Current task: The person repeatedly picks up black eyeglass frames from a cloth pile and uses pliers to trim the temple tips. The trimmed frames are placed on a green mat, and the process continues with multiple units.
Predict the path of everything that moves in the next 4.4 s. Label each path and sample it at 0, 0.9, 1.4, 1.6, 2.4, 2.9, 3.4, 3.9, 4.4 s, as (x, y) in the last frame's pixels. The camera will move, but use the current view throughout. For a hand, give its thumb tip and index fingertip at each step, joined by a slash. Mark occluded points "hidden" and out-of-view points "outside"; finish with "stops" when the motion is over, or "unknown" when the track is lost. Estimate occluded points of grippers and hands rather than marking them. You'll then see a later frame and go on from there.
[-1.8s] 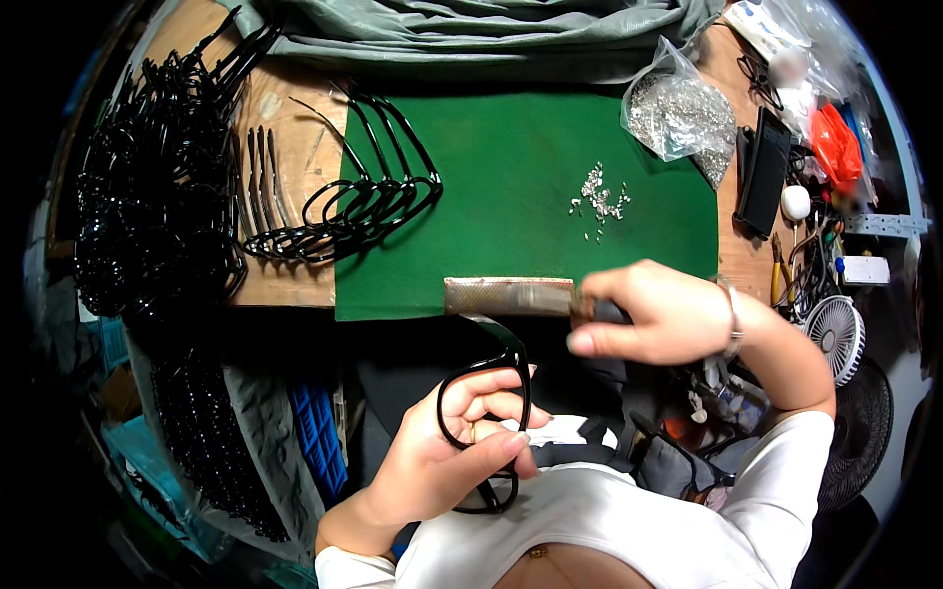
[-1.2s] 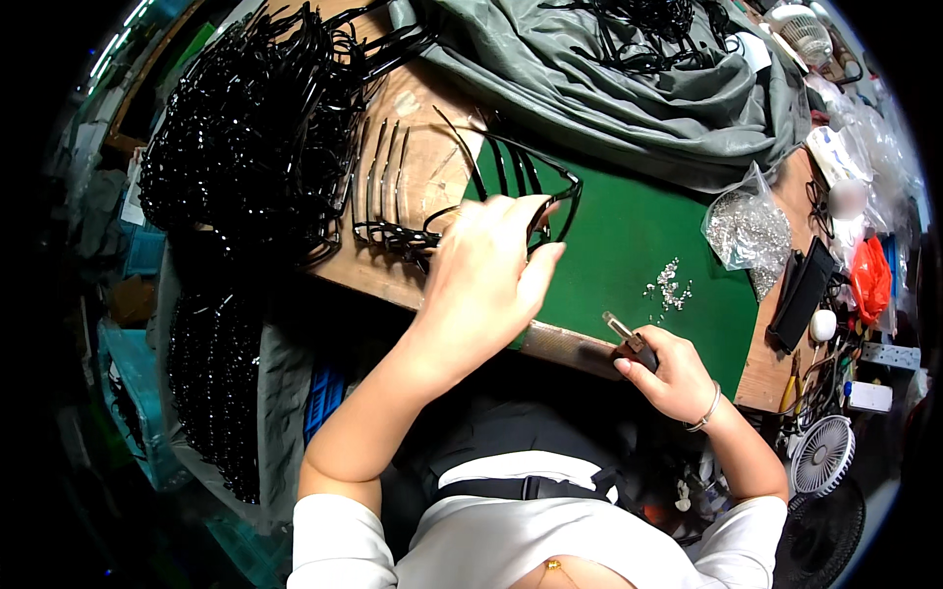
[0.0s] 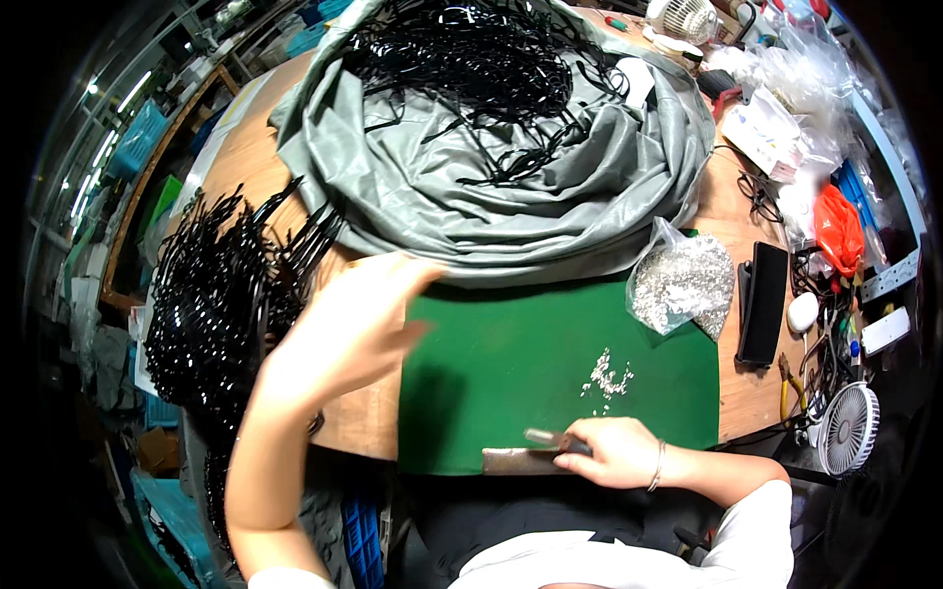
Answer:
metal pliers with dark handles: (566, 443) (561, 455) (590, 447) (611, 421) (596, 470) (563, 460) (568, 530) (566, 518) (606, 398)
black eyeglass frame: (508, 168) (508, 168) (518, 411) (457, 447) (493, 440) (493, 440) (486, 458) (492, 455) (482, 474)
left hand: (414, 321)/(431, 271) (446, 227)/(447, 211) (432, 370)/(457, 378) (473, 519)/(419, 461) (546, 508)/(474, 452) (549, 518)/(475, 448) (529, 548)/(459, 453) (527, 535)/(469, 453) (517, 529)/(468, 479)
right hand: (561, 460)/(573, 442) (563, 474)/(569, 452) (614, 452)/(602, 422) (623, 436)/(618, 412) (569, 498)/(567, 478) (539, 506)/(546, 500) (557, 561)/(564, 537) (556, 548)/(580, 523) (606, 418)/(615, 408)

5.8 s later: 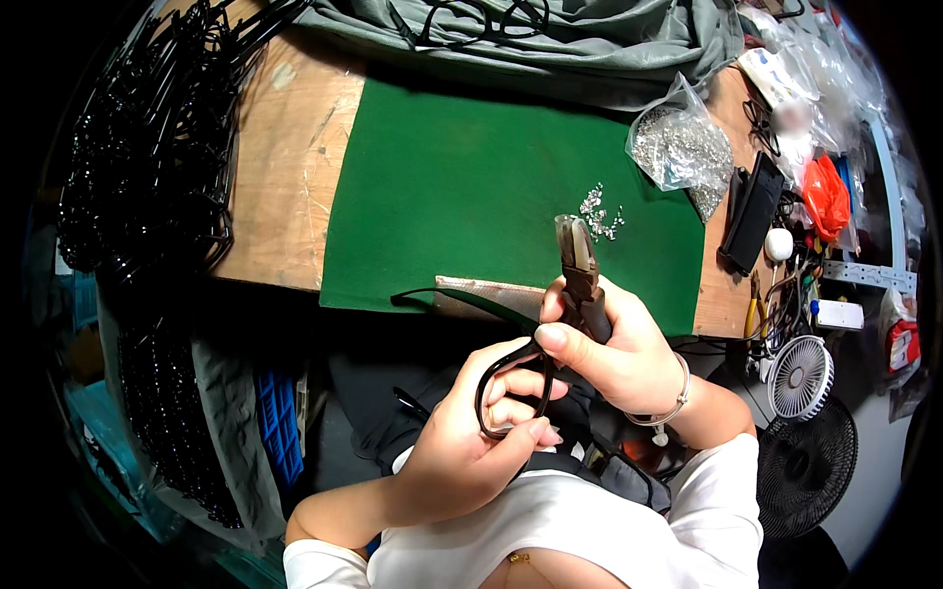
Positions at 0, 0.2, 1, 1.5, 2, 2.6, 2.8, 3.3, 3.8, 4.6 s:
metal pliers with dark handles: (581, 283) (590, 295) (555, 374) (565, 300) (560, 313) (598, 284) (585, 241) (625, 322) (608, 306) (577, 407)
black eyeglass frame: (513, 386) (498, 404) (495, 420) (496, 304) (345, 209) stops
black eyeglass frame: (486, 22) (486, 22) (486, 22) (486, 22) (493, 12) (500, 352) (507, 326) (507, 263) (524, 257) (506, 272)
left hand: (538, 425)/(527, 346) (521, 438)/(515, 354) (506, 446)/(513, 381) (487, 369)/(484, 306) (452, 23)/(442, 9) (511, 471)/(471, 383) (525, 438)/(474, 326) (567, 378)/(495, 271) (571, 386)/(503, 269) (537, 419)/(477, 269)
right hand: (540, 333)/(548, 319) (552, 355)/(555, 335) (548, 405)/(574, 376) (560, 322)/(571, 301) (565, 333)/(568, 305) (614, 304)/(614, 258) (593, 266)/(599, 245) (593, 352)/(602, 332) (577, 364)/(572, 359) (574, 446)/(571, 419)

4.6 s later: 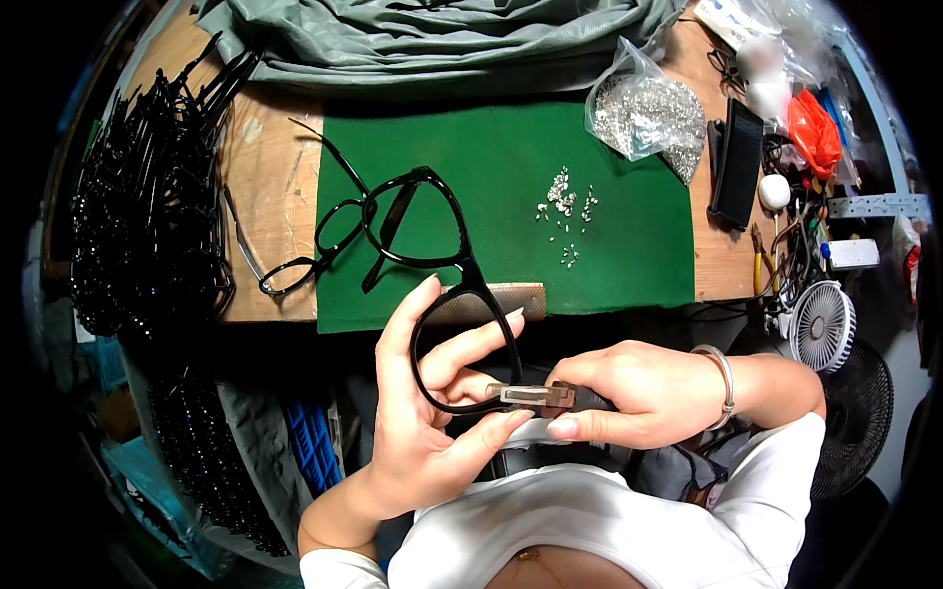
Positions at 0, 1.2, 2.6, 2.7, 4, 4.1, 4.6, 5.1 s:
metal pliers with dark handles: (560, 396) (565, 254) (557, 375) (558, 373) (546, 271) (555, 271) (554, 291) (555, 281)
black eyeglass frame: (460, 275) (470, 371) (474, 422) (475, 422) (352, 229) (348, 233) (336, 248) (324, 263)
left hand: (516, 412)/(426, 278) (499, 455)/(445, 338) (493, 442)/(497, 382) (494, 442)/(497, 382) (338, 234)/(329, 191) (338, 244)/(329, 199) outside outside
right hand: (555, 436)/(561, 408) (577, 275)/(576, 256) (553, 414)/(561, 394) (552, 413)/(560, 392) (543, 299)/(554, 273) (546, 297)/(556, 273) (553, 306)/(560, 284) (564, 302)/(565, 269)

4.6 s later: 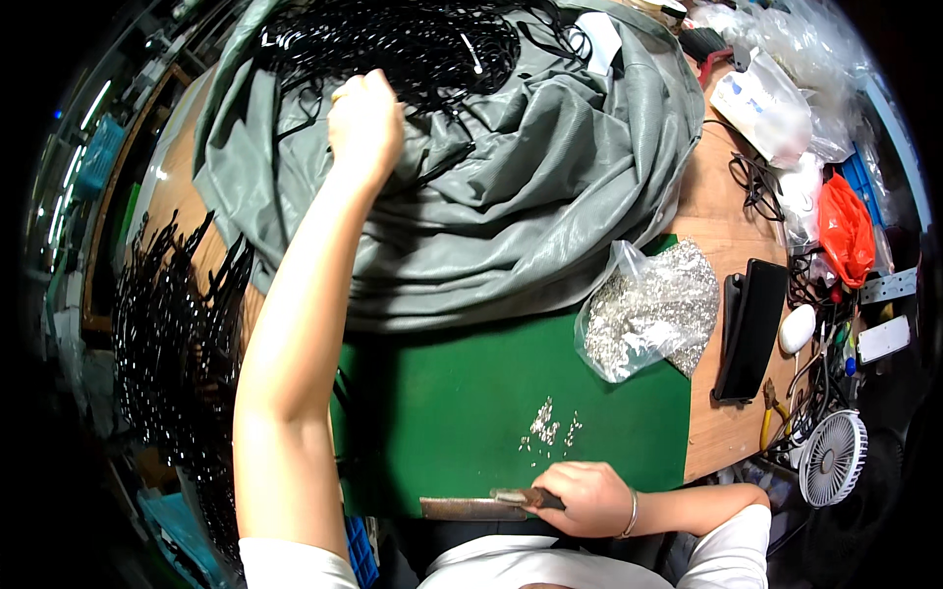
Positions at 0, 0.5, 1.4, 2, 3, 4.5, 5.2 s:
metal pliers with dark handles: (536, 498) (538, 491) (545, 438) (537, 483) (515, 588) (551, 468) (577, 465)
black eyeglass frame: (405, 125) (379, 325) (415, 547) (413, 520) (408, 538) (461, 546) (468, 561)
left hand: (404, 112)/(386, 97) (286, 388)/(300, 381) outside/(398, 563) (487, 569)/(398, 533) outside/(388, 537) outside/(447, 539) (485, 580)/(474, 540)
right hand: (533, 510)/(543, 492) (544, 505)/(547, 483) (559, 455)/(562, 441) (527, 509)/(535, 497) outside (565, 483)/(564, 470) (574, 483)/(577, 470)

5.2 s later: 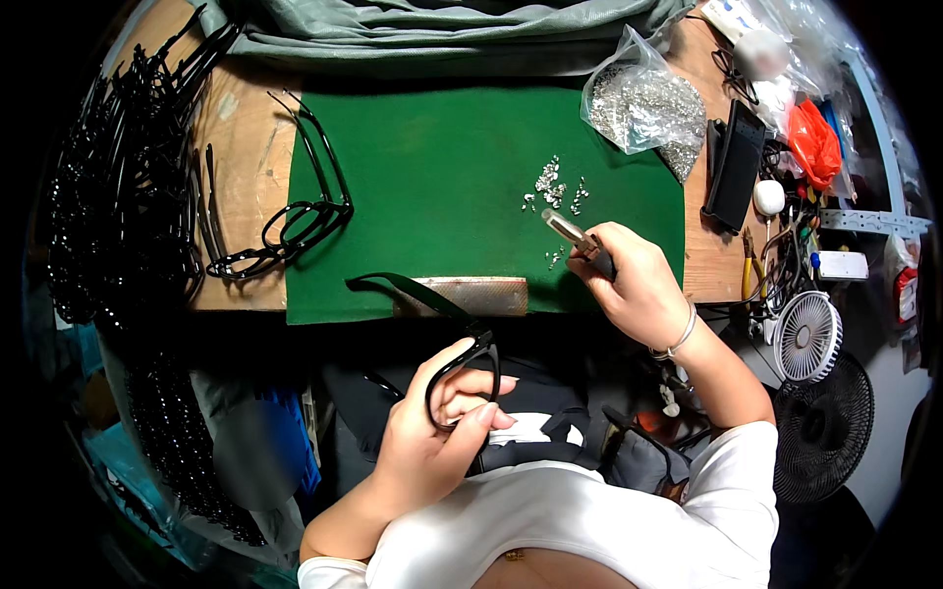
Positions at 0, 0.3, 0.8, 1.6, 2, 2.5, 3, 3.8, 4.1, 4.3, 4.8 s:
metal pliers with dark handles: (586, 246) (563, 261) (548, 258) (554, 282) (561, 384) (548, 378) (559, 273) (560, 248) (544, 231) (568, 192) (596, 193)
black eyeglass frame: (464, 375) (479, 370) (484, 369) (490, 404) (459, 424) (471, 435) (430, 330) (333, 190) (317, 209) stops
left hand: (488, 407)/(471, 338) (502, 403)/(483, 334) (508, 400)/(489, 333) (519, 433)/(506, 345) (485, 459)/(491, 394) (497, 454)/(500, 390) (455, 379)/(448, 301) (352, 248)/(312, 153) (441, 116)/outside outside outside
right hand: (583, 272)/(587, 251) (576, 282)/(576, 261) (567, 278)/(568, 256) (528, 340)/(518, 339) (551, 427)/(547, 399) (535, 416)/(564, 378) (541, 303)/(551, 283) (545, 270)/(555, 264) (538, 254)/(548, 256) (555, 219)/(558, 231) (579, 217)/(574, 217)

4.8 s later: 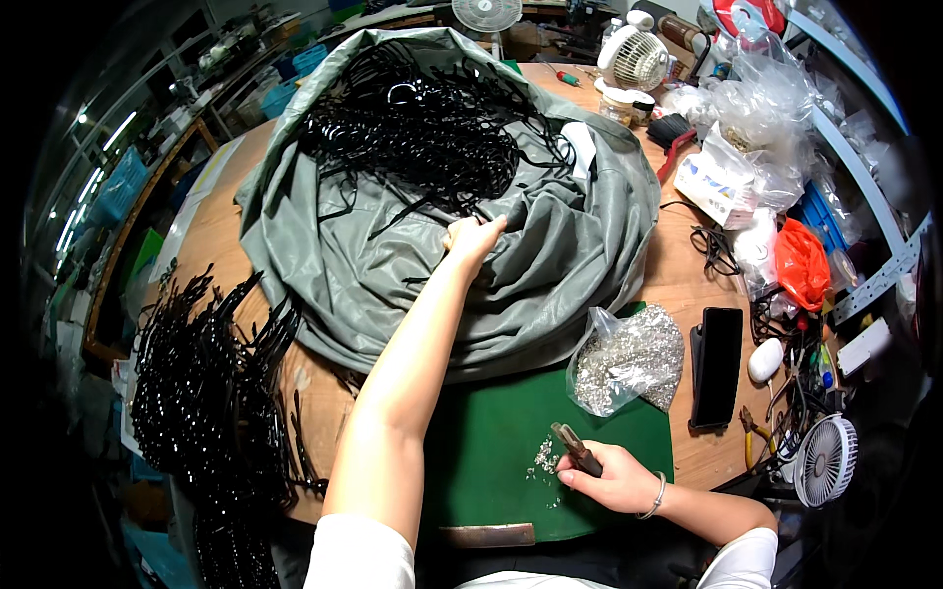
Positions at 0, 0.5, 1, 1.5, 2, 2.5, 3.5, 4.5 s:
metal pliers with dark handles: (579, 452) (573, 503) (585, 483) (562, 491) (547, 484) (592, 528) (571, 564) (591, 507)
black eyeglass frame: (457, 253) (425, 361) (474, 539) (459, 533) (445, 526) (504, 489) (495, 496) (494, 536)
left hand: (501, 221)/(484, 227) (403, 319)/(425, 351) outside/(454, 534) outside/(426, 526) outside/(401, 516) (551, 551)/(487, 497) (527, 572)/(472, 491) outside/(485, 540)
right hand: (563, 476)/(565, 470) (575, 512)/(570, 490) (586, 500)/(588, 482) (575, 503)/(574, 491) (561, 500)/(567, 489) (557, 542)/(565, 531) (558, 584)/(557, 570) (584, 523)/(586, 508)

